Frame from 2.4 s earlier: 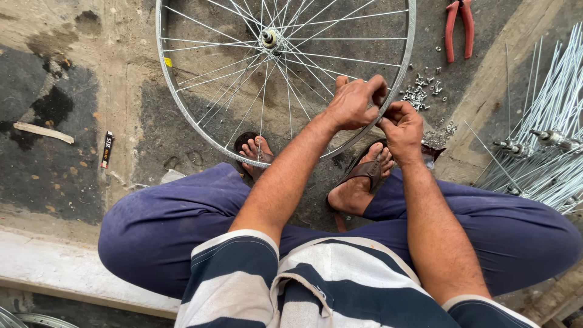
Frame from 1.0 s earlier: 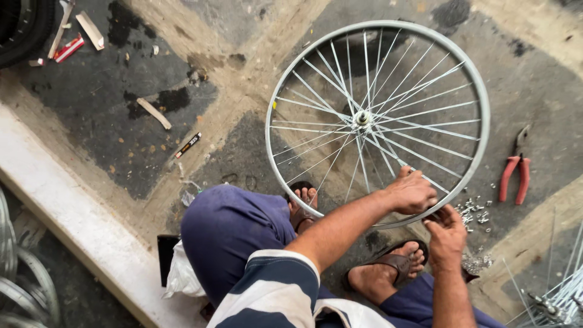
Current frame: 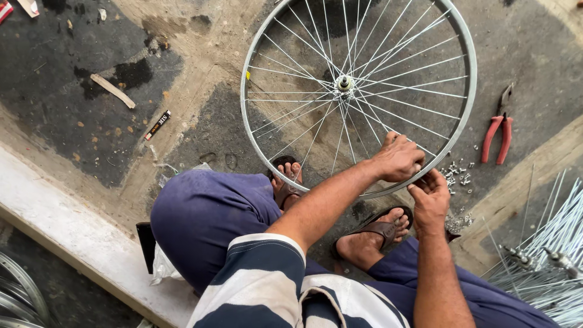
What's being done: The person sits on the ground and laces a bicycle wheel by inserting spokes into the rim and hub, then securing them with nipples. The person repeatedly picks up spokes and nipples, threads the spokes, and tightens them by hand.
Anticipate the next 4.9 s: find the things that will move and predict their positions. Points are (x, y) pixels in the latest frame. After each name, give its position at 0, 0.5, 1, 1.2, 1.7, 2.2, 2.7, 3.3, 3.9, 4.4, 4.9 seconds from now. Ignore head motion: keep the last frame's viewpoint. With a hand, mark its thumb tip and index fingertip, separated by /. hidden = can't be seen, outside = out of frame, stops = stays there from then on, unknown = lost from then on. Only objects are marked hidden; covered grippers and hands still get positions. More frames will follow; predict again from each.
silver spoked bicycle wheel: (345, 87) (347, 88) (348, 87) (348, 87) (349, 88) (350, 83) (345, 87) (350, 97) (350, 106) (367, 109) (367, 128)
left hand: (420, 167)/(417, 169) (423, 167)/(416, 169) (422, 166)/(415, 169) (420, 168)/(415, 169) (377, 65)/(380, 61) (366, 117)/(361, 115) (360, 105)/(357, 108) (323, 150)/(316, 141) (334, 154)/(330, 152) (341, 180)/(334, 178) (383, 210)/(376, 199)
right hand: (411, 186)/(424, 167) (411, 187)/(424, 168) (413, 186)/(427, 168) (413, 186)/(426, 167) (406, 183)/(419, 165) (406, 179)/(415, 160) (410, 172)/(419, 160) (403, 179)/(424, 163) (436, 216)/(456, 196) (542, 286)/(565, 278) (437, 259)/(439, 255)

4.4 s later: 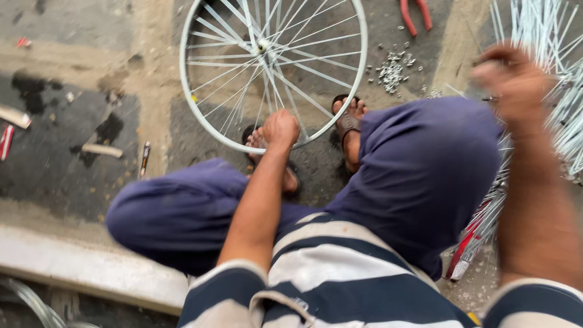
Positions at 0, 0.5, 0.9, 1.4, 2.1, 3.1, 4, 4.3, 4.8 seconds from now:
silver spoked bicycle wheel: (265, 49) (275, 63) (270, 68) (271, 67) (268, 70) (264, 76) (269, 88) (265, 93) (266, 94)
small silver spoke nipple: hidden hidden hidden (400, 116) hidden (378, 112) (354, 126) (353, 117) (354, 118)
left hand: (291, 119)/(287, 121) (335, 117)/(329, 113) (330, 114)/(318, 112) (335, 116)/(327, 113) (328, 111)/(320, 112) (333, 121)/(324, 125) (336, 112)/(334, 115) stops
right hand: (478, 77)/(488, 54) (420, 125)/(421, 120) (404, 121)/(403, 117) (404, 115)/(405, 108) (410, 119)/(405, 119) (385, 109)/(386, 106) (355, 124)/(362, 115) (355, 119)/(364, 110) (355, 119)/(365, 114)

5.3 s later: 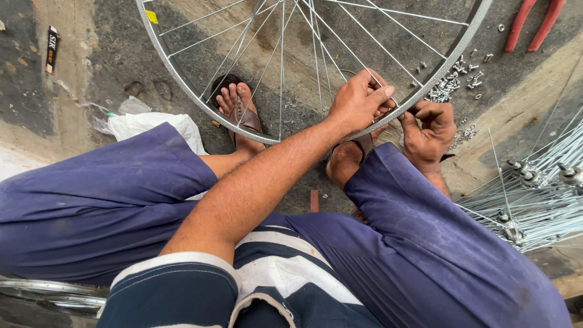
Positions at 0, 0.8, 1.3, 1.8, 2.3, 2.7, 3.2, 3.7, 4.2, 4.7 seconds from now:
silver spoked bicycle wheel: (296, 2) outside outside outside outside outside outside outside outside outside
left hand: (389, 90)/(382, 89) (396, 114)/(404, 99) (396, 115)/(405, 95) (392, 112)/(399, 95) (396, 117)/(403, 104) (402, 113)/(408, 100) (402, 112)/(410, 97) (401, 94)/(417, 80) (409, 96)/(417, 91) (430, 140)/(447, 129)
right hand: (399, 110)/(420, 115) (398, 121)/(404, 111) (396, 126)/(408, 113) (398, 124)/(408, 112) (399, 129)/(409, 114) (402, 130)/(411, 114) (400, 128)/(411, 113) (436, 128)/(441, 124) (432, 132)/(443, 128) (421, 136)/(430, 128)

